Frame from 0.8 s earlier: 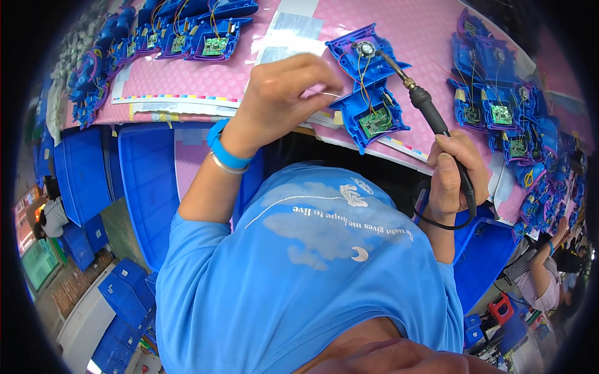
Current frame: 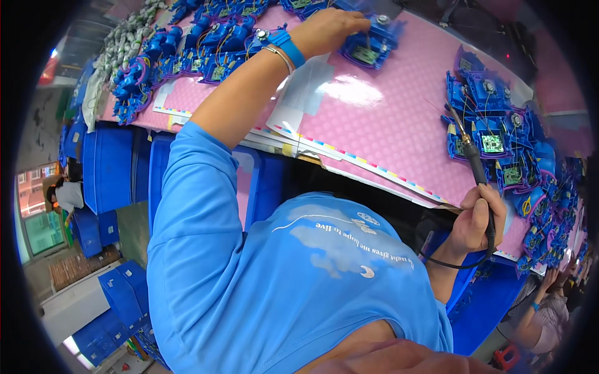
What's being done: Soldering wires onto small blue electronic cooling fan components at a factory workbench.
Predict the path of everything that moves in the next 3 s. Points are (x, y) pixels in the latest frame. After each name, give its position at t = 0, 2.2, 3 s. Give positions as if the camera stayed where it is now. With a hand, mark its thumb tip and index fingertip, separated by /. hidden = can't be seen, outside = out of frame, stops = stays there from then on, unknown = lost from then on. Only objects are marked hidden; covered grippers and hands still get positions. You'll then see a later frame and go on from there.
black soldering iron: (475, 161) (528, 215) (522, 218)
blue fan housing with circuit board: (373, 42) (373, 28) (373, 28)
blue fan housing with circuit board: hidden (492, 119) (471, 115)
left hand: (350, 32)/(362, 29) (450, 109)/(476, 110) (433, 110)/(441, 108)
right hand: (480, 203)/(482, 183) (498, 221)/(514, 226) (488, 225)/(505, 224)

